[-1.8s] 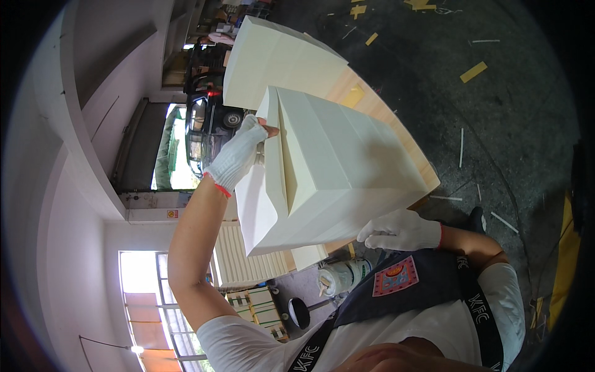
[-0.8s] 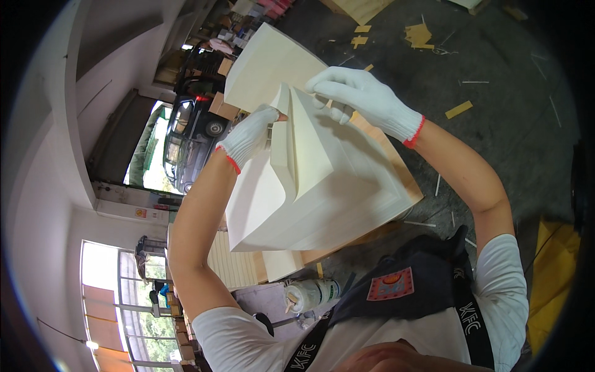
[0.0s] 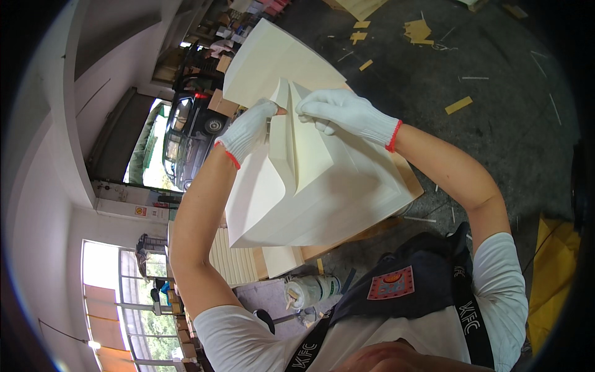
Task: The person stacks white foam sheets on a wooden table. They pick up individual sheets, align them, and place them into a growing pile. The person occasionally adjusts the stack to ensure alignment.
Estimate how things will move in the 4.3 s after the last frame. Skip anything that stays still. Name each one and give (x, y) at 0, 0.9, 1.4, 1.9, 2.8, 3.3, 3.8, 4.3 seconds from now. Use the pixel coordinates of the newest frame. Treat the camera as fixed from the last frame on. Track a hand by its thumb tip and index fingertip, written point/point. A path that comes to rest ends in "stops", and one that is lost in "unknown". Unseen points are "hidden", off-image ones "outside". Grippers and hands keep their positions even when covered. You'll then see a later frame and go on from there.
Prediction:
bundle of white sheets: (260, 168) (262, 170) (211, 154) (189, 216) (227, 240) (281, 234) stops
left hand: (279, 106)/(282, 109) (263, 128)/(257, 112) (209, 166)/(205, 164) (163, 232)/(162, 221) (229, 254)/(215, 251) (280, 262)/(274, 255) (284, 273)/(277, 265) (282, 274)/(276, 266)
right hand: (305, 108)/(302, 116) (264, 106)/(280, 138) (252, 217)/(235, 183) (256, 245)/(241, 223) (254, 244)/(252, 230) (295, 245)/(306, 223) (312, 260)/(298, 250) (313, 260)/(300, 252)

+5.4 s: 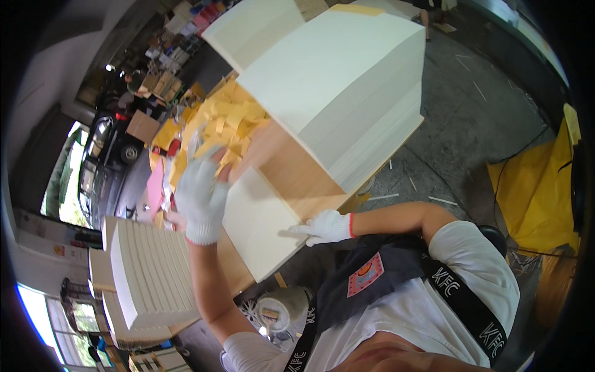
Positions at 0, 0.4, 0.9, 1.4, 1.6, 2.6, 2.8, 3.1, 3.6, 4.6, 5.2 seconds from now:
bundle of white sheets: (325, 60) (325, 60) (325, 60) (325, 60) (325, 60) (331, 52) (331, 50) (331, 49) (335, 47) (343, 41) (301, 10)
yellow paper strip: (357, 9) (357, 9) (336, 20) (313, 31) (323, 22) hidden hidden hidden hidden hidden hidden
left hand: (223, 170)/(222, 151) (347, 24)/(348, 15) (342, 23)/(321, 22) (291, 3)/(282, 2) (342, 16)/(332, 12) (358, 21)/(336, 6) (357, 22)/(337, 6) (356, 22)/(336, 6) (356, 21)/(337, 6) (355, 12)/outside outside
right hand: (312, 246)/(293, 232) (374, 189)/(357, 180) (425, 140)/(412, 131) (427, 130)/(416, 119) (422, 132)/(412, 122) (428, 137)/(415, 129) (427, 137)/(415, 131) (426, 138)/(414, 131) (427, 137)/(414, 130) (434, 62)/(419, 45) (400, 2)/outside

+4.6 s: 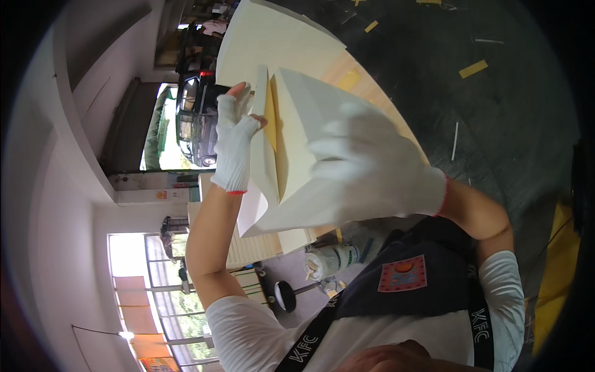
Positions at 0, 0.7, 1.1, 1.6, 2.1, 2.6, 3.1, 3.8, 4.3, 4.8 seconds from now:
bundle of white sheets: (259, 163) (204, 166) (183, 208) (208, 222) (245, 215) (290, 210) (293, 212) (292, 215) (291, 238) (291, 238)
left hand: (259, 121)/(244, 87) (192, 168)/(186, 161) (157, 224)/(152, 217) (191, 233)/(189, 221) (246, 226)/(230, 221) (295, 245)/(287, 234) (297, 251)/(292, 246) (285, 252)/(283, 243) (242, 195)/(237, 188) (269, 89)/(257, 91)
right hand: (341, 205)/(335, 168) (280, 110)/(276, 60) (253, 244)/(238, 216) (247, 238)/(221, 221) (256, 223)/(258, 206) (310, 245)/(303, 225) (319, 239)/(308, 231) (321, 242)/(313, 233) (316, 255)/(310, 244) (369, 246)/(360, 235)

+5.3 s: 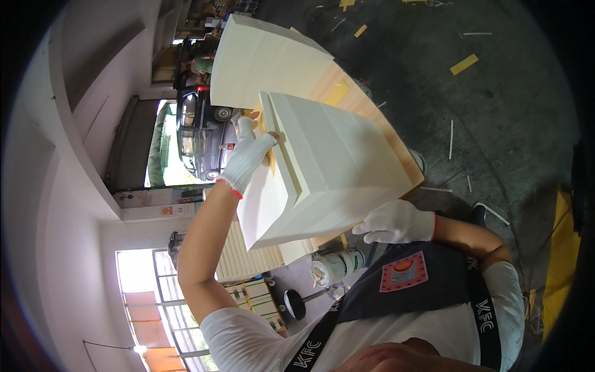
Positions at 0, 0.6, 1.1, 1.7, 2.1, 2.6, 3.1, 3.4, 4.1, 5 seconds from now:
yellow paper strip: (266, 139) (262, 135) hidden hidden hidden hidden hidden (273, 155) hidden hidden
left hand: (278, 134)/(257, 117) (272, 138)/(255, 115) (267, 138)/(254, 117) (266, 138)/(252, 115) (267, 138)/(254, 116) (263, 143)/(258, 116) (260, 145)/(255, 116) (267, 139)/(279, 120) (258, 147)/(253, 122) (264, 143)/(271, 120)

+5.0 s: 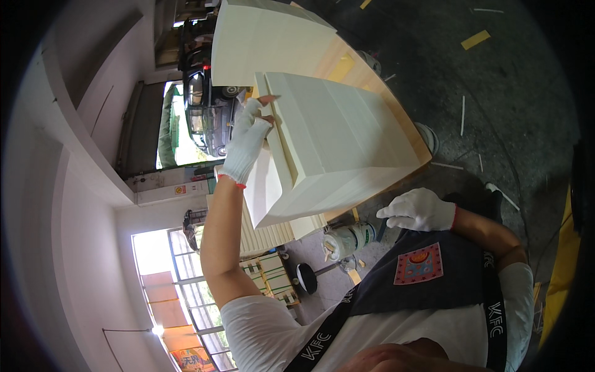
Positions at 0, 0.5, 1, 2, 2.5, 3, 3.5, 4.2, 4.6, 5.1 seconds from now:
bundle of white sheets: (266, 161) (265, 161) (264, 161) (265, 162) (267, 165) (222, 197) (199, 182) (221, 208) (225, 236) (259, 214)
yellow paper strip: hidden hidden hidden hidden hidden (242, 125) (179, 133) (230, 184) (235, 187) (240, 189)
left hand: (262, 124)/(269, 101) (261, 123)/(260, 100) (255, 126)/(252, 97) (256, 125)/(250, 97) (260, 122)/(251, 99) (278, 168)/(240, 145) (196, 187)/(197, 183) (207, 218)/(206, 208) (238, 224)/(230, 223) (270, 221)/(266, 215)

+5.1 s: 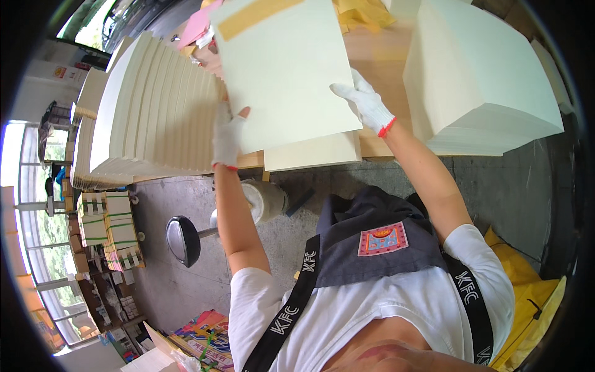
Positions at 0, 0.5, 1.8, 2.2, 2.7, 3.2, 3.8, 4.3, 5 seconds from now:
bundle of white sheets: (286, 73) (307, 104) (307, 114) (307, 113) (309, 110) (333, 129) stops
bundle of white sheets: (502, 65) (502, 65) (502, 65) (502, 65) (502, 65) (502, 65) (502, 65) (492, 52) (500, 54)
yellow paper strip: (259, 12) (293, 63) (294, 70) (293, 70) (295, 68) (307, 65) hidden hidden hidden
left hand: (248, 109)/(235, 97) (279, 169)/(273, 142) (273, 171)/(270, 161) (273, 172)/(270, 161) (269, 168)/(264, 162) (302, 50)/(293, 32) (538, 90)/(534, 71) (531, 78)/(522, 58) (529, 65)/(525, 54)
right hand: (332, 88)/(333, 73) (348, 165)/(346, 128) (357, 162)/(346, 147) (357, 162)/(346, 146) (359, 167)/(345, 147) (397, 182)/(399, 162) (484, 169)/(490, 153) (515, 172)/(522, 162) (514, 167)/(520, 156)

